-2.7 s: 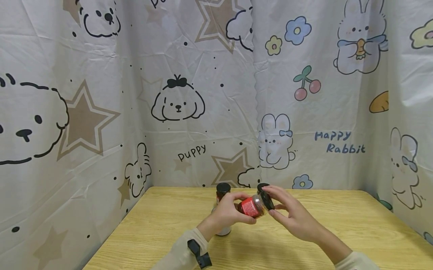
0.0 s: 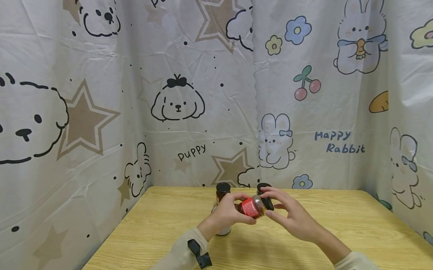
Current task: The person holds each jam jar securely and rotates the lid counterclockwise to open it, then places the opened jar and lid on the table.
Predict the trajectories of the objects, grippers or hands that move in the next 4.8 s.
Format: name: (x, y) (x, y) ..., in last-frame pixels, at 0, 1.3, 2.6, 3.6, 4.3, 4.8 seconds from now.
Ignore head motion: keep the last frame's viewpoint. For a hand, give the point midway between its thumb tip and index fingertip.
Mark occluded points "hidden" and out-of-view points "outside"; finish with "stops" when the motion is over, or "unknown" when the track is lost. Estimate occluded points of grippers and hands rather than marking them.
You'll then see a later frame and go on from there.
black jar lid with white inside: (267, 202) (269, 200) (272, 194) (273, 195) (273, 196) (274, 198)
right hand: (261, 202) (264, 198) (267, 193) (271, 193) (273, 194) (275, 197)

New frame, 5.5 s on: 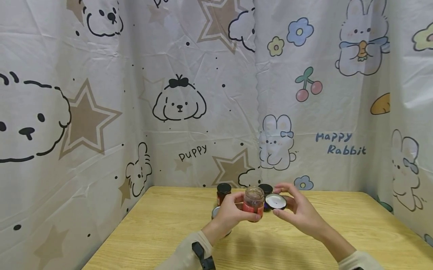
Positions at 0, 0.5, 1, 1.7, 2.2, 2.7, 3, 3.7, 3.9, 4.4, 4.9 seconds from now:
glass jam jar with red label: (254, 203) (256, 206) (263, 212) (270, 219) (272, 224) stops
black jar lid with white inside: (275, 202) (277, 204) (287, 206) (297, 228) (297, 232) (296, 232) (295, 233) stops
left hand: (257, 204) (259, 207) (265, 214) (270, 222) (271, 226) stops
right hand: (271, 197) (271, 199) (280, 198) (289, 221) (289, 225) (288, 225) (288, 226) (290, 231) stops

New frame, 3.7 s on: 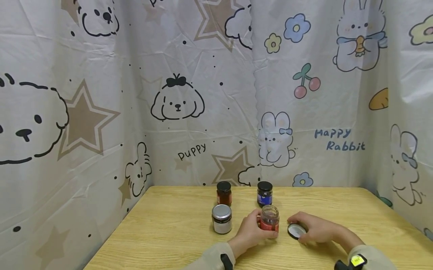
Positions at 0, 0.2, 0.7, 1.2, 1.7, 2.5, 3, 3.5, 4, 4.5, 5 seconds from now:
left hand: (271, 221) (270, 222) (270, 223) (270, 224) (270, 223) (268, 220) (267, 217) (263, 210) (263, 200) (245, 187) (234, 187)
right hand: (290, 228) (291, 229) (290, 230) (290, 230) (289, 228) (286, 218) (282, 210) (281, 199) (279, 197) (277, 196) (272, 196)

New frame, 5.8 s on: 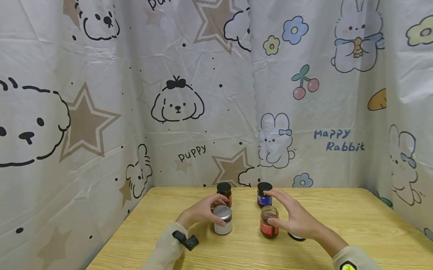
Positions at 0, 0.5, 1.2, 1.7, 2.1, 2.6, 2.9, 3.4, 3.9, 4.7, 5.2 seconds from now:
jam jar with white label and silver lid: (223, 220) (222, 220) (222, 220) (223, 217) (229, 211) (231, 206) (234, 205) (240, 207) (243, 209) stops
left hand: (227, 210) (224, 217) (226, 217) (227, 214) (232, 210) (234, 207) (236, 207) (241, 206) (244, 208) stops
right hand: (264, 203) (262, 204) (261, 206) (255, 206) (252, 205) (252, 202) (251, 201) (249, 201) stops

